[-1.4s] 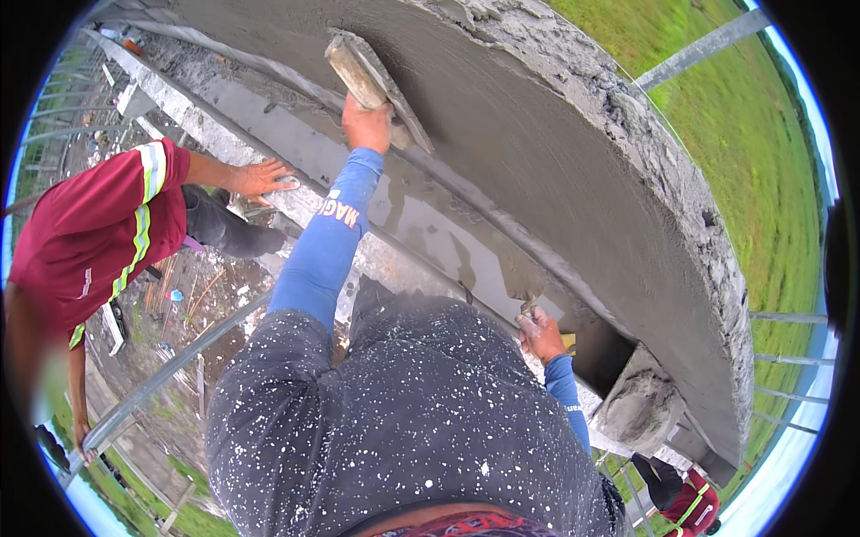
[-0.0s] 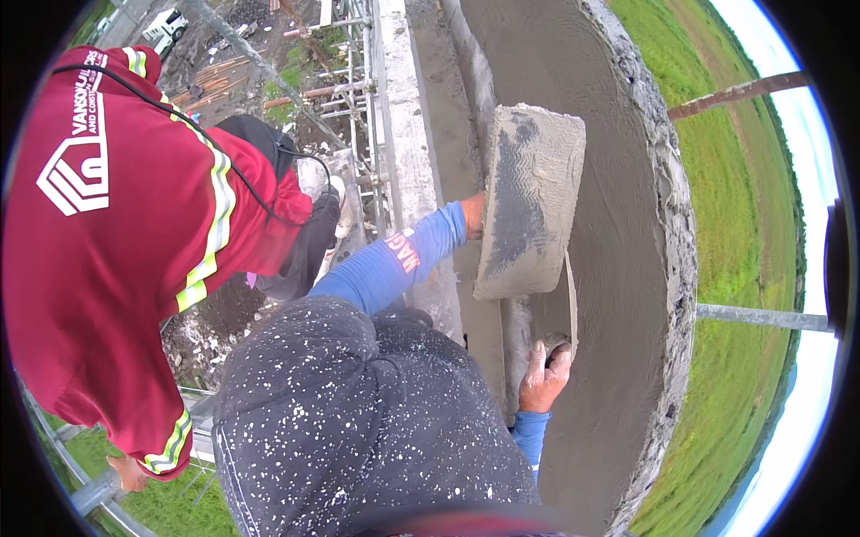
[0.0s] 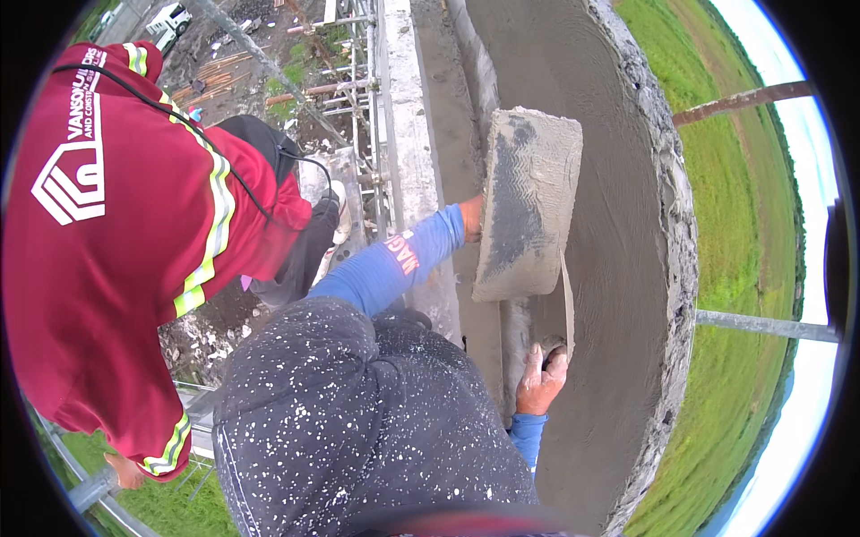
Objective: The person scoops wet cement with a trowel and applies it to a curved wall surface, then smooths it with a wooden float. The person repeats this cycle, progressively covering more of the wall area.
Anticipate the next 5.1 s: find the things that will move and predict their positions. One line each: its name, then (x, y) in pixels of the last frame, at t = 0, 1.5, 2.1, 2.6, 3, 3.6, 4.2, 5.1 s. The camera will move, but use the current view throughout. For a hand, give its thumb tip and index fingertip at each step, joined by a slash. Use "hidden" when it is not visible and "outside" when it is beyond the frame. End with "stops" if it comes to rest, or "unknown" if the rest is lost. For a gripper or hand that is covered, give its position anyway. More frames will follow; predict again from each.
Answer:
rectangular wooden float: (528, 203) (460, 80) (464, 182) (503, 240) (527, 232) (498, 248) (583, 233) (487, 156)
pointed metal trowel: (554, 309) (510, 351) (524, 348) (514, 362) (509, 370) (511, 373) (518, 377) (515, 371)
left hand: (526, 182)/(533, 186) (515, 103)/(521, 112) (454, 165)/(467, 169) (511, 230)/(515, 231) (531, 230)/(535, 220) (508, 246)/(512, 241) (584, 237)/(586, 233) (478, 128)/(497, 137)
right hand: (539, 346)/(540, 355) (490, 385)/(500, 383) (509, 380)/(516, 384) (497, 393)/(505, 398) (494, 394)/(502, 400) (491, 399)/(498, 403) (497, 405)/(502, 409) (488, 402)/(496, 406)

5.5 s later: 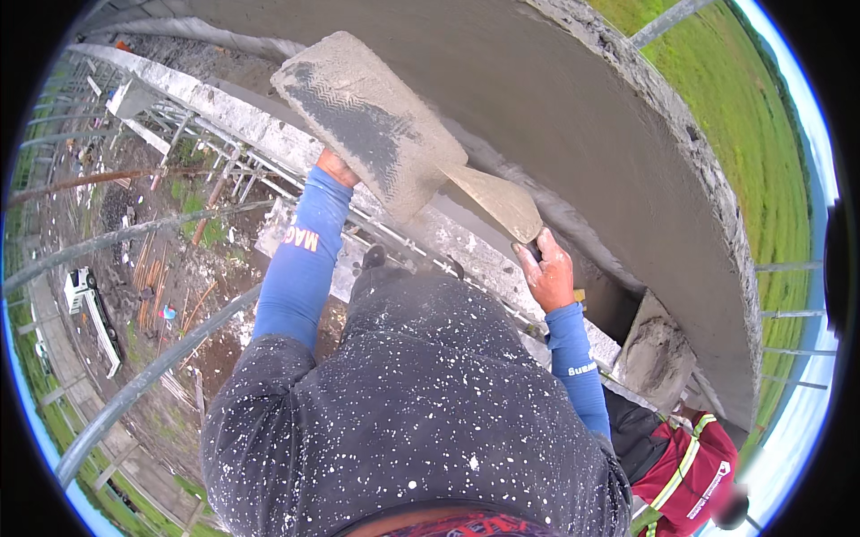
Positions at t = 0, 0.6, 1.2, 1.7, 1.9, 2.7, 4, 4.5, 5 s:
rectangular wooden float: (367, 124) (345, 137) (361, 122) (359, 117) (359, 122) (334, 141) (405, 164) (351, 144) (263, 238)
pointed metal trowel: (503, 204) (568, 293) (621, 372) (644, 356) (648, 366) (647, 377) (463, 154) (386, 141) (357, 92)
left hand: (342, 112)/(360, 105) (335, 120)/(359, 115) (357, 103)/(368, 102) (344, 111)/(352, 110) (342, 115)/(349, 114) (334, 129)/(340, 128) (413, 161)/(425, 154) (338, 140)/(359, 136) (247, 237)/(267, 222)
right hand: (518, 248)/(530, 238) (537, 317)/(534, 323) (610, 367)/(606, 365) (632, 353)/(627, 352) (637, 363)/(631, 362) (636, 373)/(625, 378) (492, 212)/(486, 208) (425, 169)/(429, 151) (377, 121)/(384, 113)

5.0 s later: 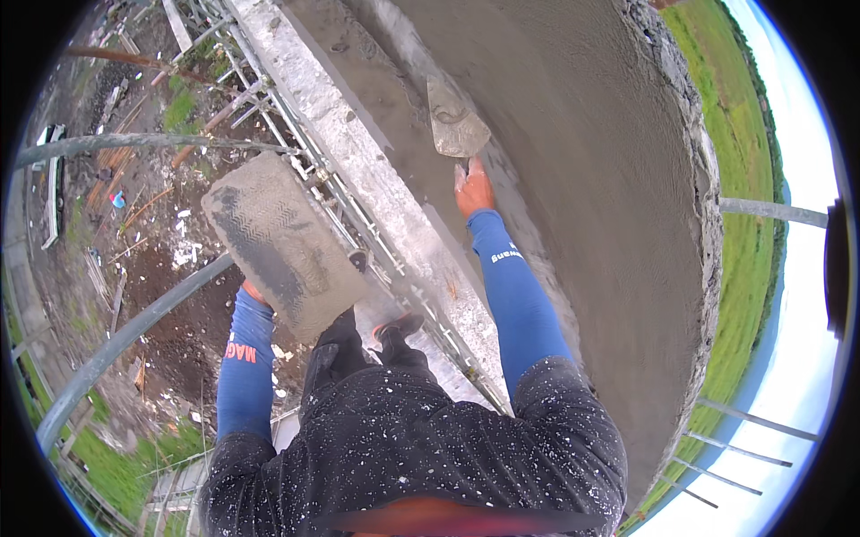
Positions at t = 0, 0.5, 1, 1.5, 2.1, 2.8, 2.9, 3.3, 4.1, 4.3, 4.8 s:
rectangular wooden float: (284, 244) (238, 269) hidden hidden (234, 242) hidden hidden hidden hidden hidden hidden
pointed metal trowel: (454, 121) (465, 99) (499, 80) (475, 132) (569, 135) (456, 248) (452, 241) (473, 184) (515, 158) (526, 153) (541, 213)
left hand: (266, 237)/(294, 224) (216, 268)/(242, 248) unknown
right hand: (459, 167)/(468, 160) (463, 137)/(467, 140) (487, 131)/(490, 141) (470, 165)/(474, 166) (553, 195)/(553, 206) (485, 295)/(494, 280) (483, 281)/(494, 266) (486, 225)/(495, 217) (509, 197)/(511, 202) (523, 194)/(526, 196) (539, 254)/(543, 255)

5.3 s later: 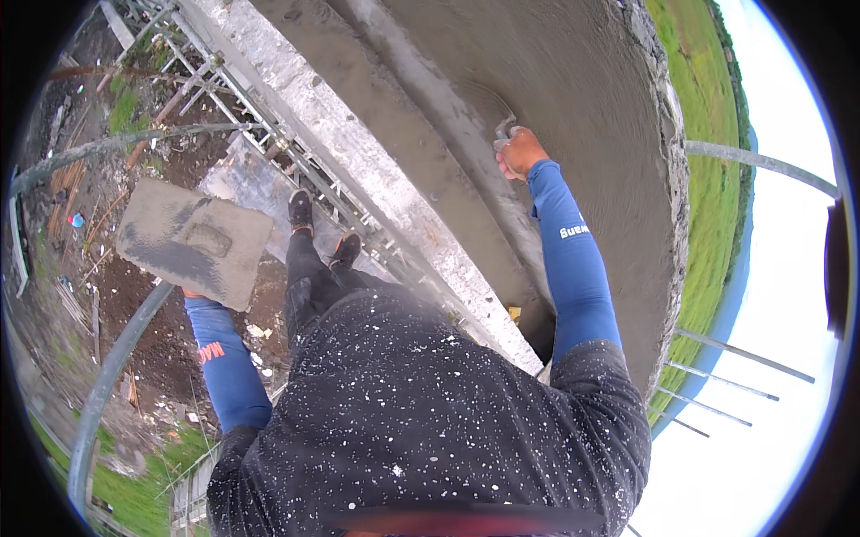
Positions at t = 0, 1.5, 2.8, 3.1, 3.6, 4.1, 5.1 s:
pointed metal trowel: (489, 103) outside (368, 8) outside outside outside (485, 85)
right hand: (497, 144)/(500, 147) (529, 55)/(528, 58) (366, 47)/(381, 42) (370, 28)/(386, 26) outside/(398, 7) (449, 14)/(448, 25) (499, 153)/(501, 143)

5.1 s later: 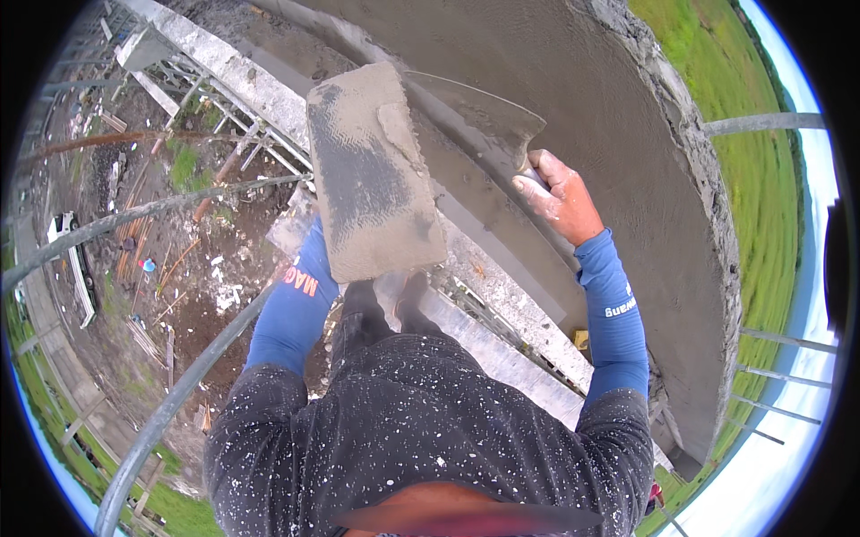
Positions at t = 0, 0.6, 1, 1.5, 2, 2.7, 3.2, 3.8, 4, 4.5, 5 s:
rectangular wooden float: hidden hidden hidden (322, 173) (305, 200) (313, 202) (321, 208) (465, 180) (525, 210) (566, 199) (507, 115)
pointed metal trowel: (486, 117) (406, 173) (404, 36) (422, 94) (391, 32) outside (425, 62) (617, 178) (616, 314) (559, 368) (547, 331)
right hand: (514, 181)/(517, 170) (451, 194)/(461, 179) (413, 78)/(429, 73) (422, 123)/(433, 117) (396, 64)/(403, 61) (431, 43)/(439, 41) (432, 96)/(440, 92) (595, 244)/(599, 247) (581, 354)/(582, 359) (533, 399)/(534, 406) (528, 369)/(530, 372)

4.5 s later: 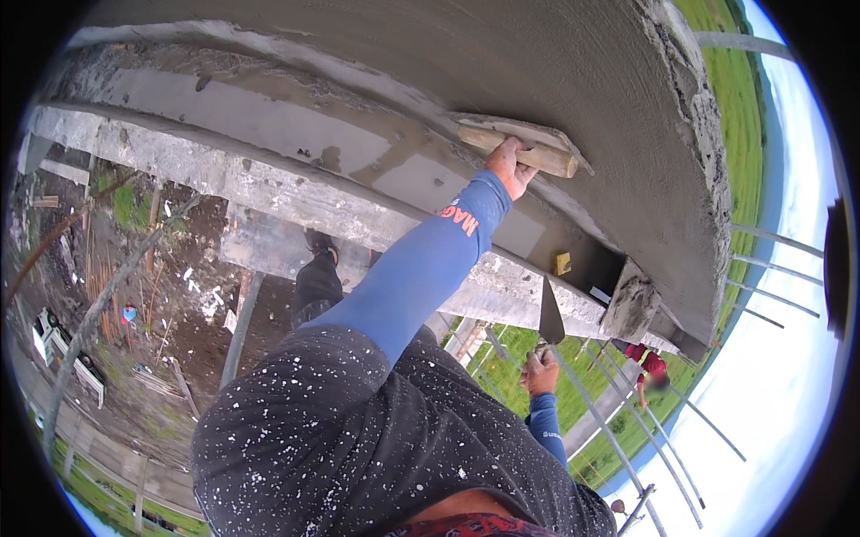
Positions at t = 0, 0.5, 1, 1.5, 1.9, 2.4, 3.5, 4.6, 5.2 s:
rectangular wooden float: (523, 142) (433, 66) hidden (288, 98) (515, 153) (365, 29) (498, 155) hidden (227, 182)
pointed metal trowel: (550, 317) (530, 283) (518, 267) (513, 255) (533, 285) (513, 300) (505, 299) (508, 298) (526, 265)
left hand: (518, 142)/(521, 140) (423, 65)/(434, 63) unknown
right hand: (531, 353)/(533, 359) (519, 327)/(521, 329) (511, 313)/(515, 317) (511, 301)/(514, 303) (521, 326)/(523, 328) (505, 343)/(507, 345) (500, 343)/(502, 340) (506, 341)/(509, 341) (513, 309)/(516, 308)

